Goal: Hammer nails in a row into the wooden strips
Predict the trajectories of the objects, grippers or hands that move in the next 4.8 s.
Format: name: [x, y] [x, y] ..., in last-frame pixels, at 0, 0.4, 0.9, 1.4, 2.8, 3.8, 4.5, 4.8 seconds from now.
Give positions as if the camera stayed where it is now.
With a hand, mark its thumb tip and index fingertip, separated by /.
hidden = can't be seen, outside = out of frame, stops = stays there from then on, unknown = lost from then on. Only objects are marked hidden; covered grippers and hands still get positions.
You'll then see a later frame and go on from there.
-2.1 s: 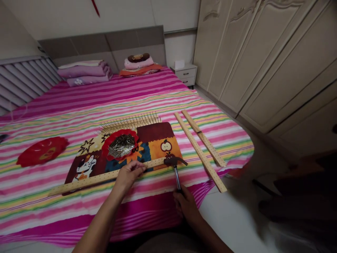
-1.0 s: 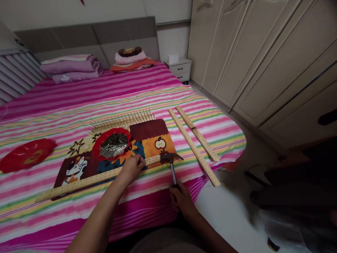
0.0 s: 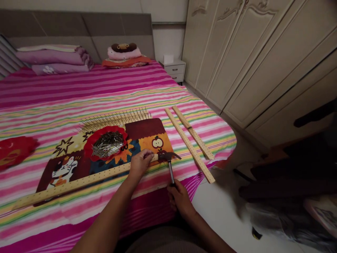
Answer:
claw hammer with black grip: [172, 174] [171, 166] [169, 166] [175, 187] [173, 186] [173, 185] [173, 184] [172, 173]
metal nail: hidden hidden hidden hidden [114, 152] [147, 154] [151, 155] [151, 155]
left hand: [153, 154]/[153, 155] [153, 156]/[154, 157] [152, 157]/[155, 158] [109, 150]/[112, 149] [115, 154]/[115, 151] [148, 155]/[148, 154] [150, 156]/[152, 157] [150, 156]/[152, 158]
right hand: [168, 186]/[170, 188] [174, 177]/[170, 172] [173, 179]/[169, 168] [176, 198]/[175, 189] [171, 194]/[174, 187] [172, 191]/[174, 186] [174, 193]/[173, 185] [177, 188]/[174, 175]

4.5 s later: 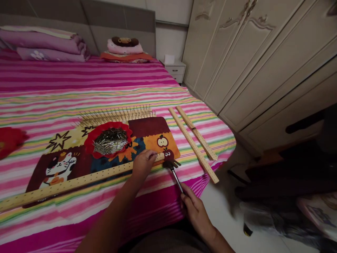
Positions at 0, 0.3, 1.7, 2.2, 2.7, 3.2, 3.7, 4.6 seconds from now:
claw hammer with black grip: [179, 184] [182, 172] [181, 184] [180, 184] [180, 184] [181, 184] [181, 185] [176, 172]
metal nail: hidden hidden [116, 144] [112, 142] [123, 144] [150, 155] [152, 153] [153, 156]
left hand: [156, 155]/[158, 156] [156, 155]/[158, 157] [118, 146]/[119, 147] [114, 142]/[113, 142] [123, 148]/[122, 143] [152, 156]/[150, 155] [153, 152]/[151, 152] [153, 156]/[154, 158]
right hand: [182, 193]/[178, 185] [189, 187]/[184, 174] [182, 192]/[181, 187] [182, 192]/[181, 186] [182, 192]/[181, 186] [182, 192]/[181, 186] [182, 192]/[181, 185] [179, 184]/[176, 174]

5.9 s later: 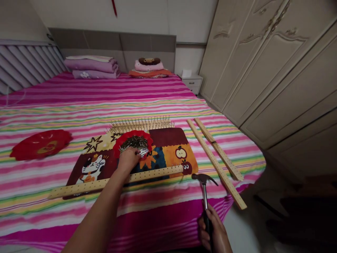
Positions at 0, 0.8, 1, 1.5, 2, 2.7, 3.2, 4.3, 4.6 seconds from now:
claw hammer with black grip: [205, 200] [205, 200] [205, 201] [205, 202] [205, 202] [206, 202] [190, 185] [205, 198] [205, 198]
metal nail: [139, 153] [134, 151] [140, 153] [161, 165] [164, 166] [169, 165] [168, 166] hidden hidden
left hand: [139, 154]/[139, 153] [135, 151]/[133, 152] [140, 156]/[141, 155] [162, 167]/[162, 165] [163, 167]/[166, 167] [168, 166]/[169, 166] [168, 167]/[168, 169] [136, 159]/[138, 158] [135, 155]/[135, 158]
right hand: [206, 209]/[204, 206] [206, 208]/[203, 204] [206, 207]/[203, 204] [206, 207]/[203, 205] [207, 207]/[204, 205] [207, 208]/[204, 206] [197, 200]/[191, 183] [205, 202]/[203, 200] [205, 203]/[204, 201]

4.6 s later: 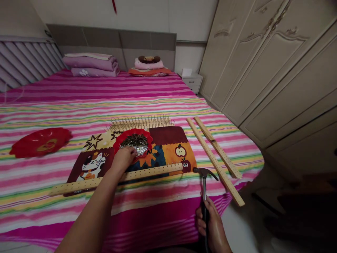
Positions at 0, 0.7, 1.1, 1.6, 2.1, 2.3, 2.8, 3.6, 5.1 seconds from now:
claw hammer with black grip: [204, 195] [205, 196] [205, 196] [205, 195] [198, 189] [182, 179] [186, 176] [202, 192] [202, 193]
metal nail: [135, 150] [152, 159] [161, 161] [164, 164] [165, 164] [163, 165] [165, 166] hidden hidden
left hand: [135, 153]/[135, 156] [154, 163]/[154, 160] [162, 163]/[162, 161] [163, 164]/[165, 162] [163, 166]/[165, 166] [162, 166]/[164, 168] [163, 166]/[165, 168] [138, 152]/[139, 154] [151, 167]/[152, 169]
right hand: [204, 199]/[203, 198] [204, 198]/[203, 199] [204, 198]/[202, 198] [205, 198]/[202, 197] [199, 200]/[196, 188] [188, 193]/[183, 180] [193, 191]/[187, 175] [202, 195]/[200, 192] [202, 195]/[199, 192]

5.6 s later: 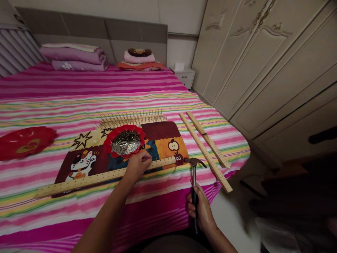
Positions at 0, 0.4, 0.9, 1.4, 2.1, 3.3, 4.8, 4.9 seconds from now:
claw hammer with black grip: [194, 184] [194, 184] [171, 173] [175, 169] [195, 179] [195, 180] [161, 173] [163, 173]
metal nail: hidden hidden hidden hidden hidden [137, 159] [145, 162] [146, 162]
left hand: [150, 160]/[151, 160] [151, 161]/[153, 162] [151, 163]/[152, 165] [151, 163]/[153, 164] [122, 149]/[123, 150] [140, 158]/[138, 160] [146, 164]/[147, 167] [146, 164]/[147, 166]
right hand: [194, 185]/[191, 182] [193, 186]/[191, 182] [176, 185]/[171, 175] [180, 182]/[176, 171] [193, 181]/[193, 183] [194, 181]/[193, 183] [168, 184]/[162, 173] [170, 184]/[165, 173]

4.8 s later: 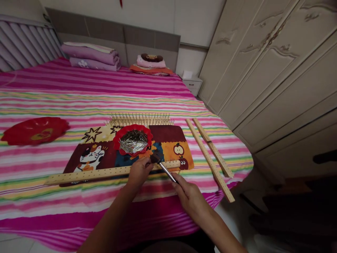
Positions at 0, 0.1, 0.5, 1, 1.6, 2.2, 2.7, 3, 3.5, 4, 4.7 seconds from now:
claw hammer with black grip: [168, 174] [170, 175] [197, 186] [197, 185] [197, 186] [197, 186] [197, 185] [197, 186] [196, 184] [164, 173] [200, 179]
metal nail: hidden hidden hidden [136, 145] [134, 157] [141, 163] [147, 160] [148, 161] [149, 162] [147, 163] hidden
left hand: [152, 164]/[152, 167] [152, 164]/[153, 166] [137, 151]/[139, 150] [136, 147]/[136, 150] [133, 160]/[131, 161] [139, 170]/[139, 170] [150, 161]/[145, 161] [150, 162]/[147, 162] [149, 163]/[149, 163] [148, 164]/[148, 166] [134, 153]/[136, 152]
right hand: [175, 186]/[169, 174] [177, 186]/[172, 174] [197, 188]/[196, 187] [196, 188]/[195, 188] [196, 187]/[195, 188] [196, 187]/[195, 187] [196, 187]/[193, 184] [197, 187]/[194, 184] [195, 188]/[192, 183] [170, 185]/[164, 170] [199, 182]/[199, 176]

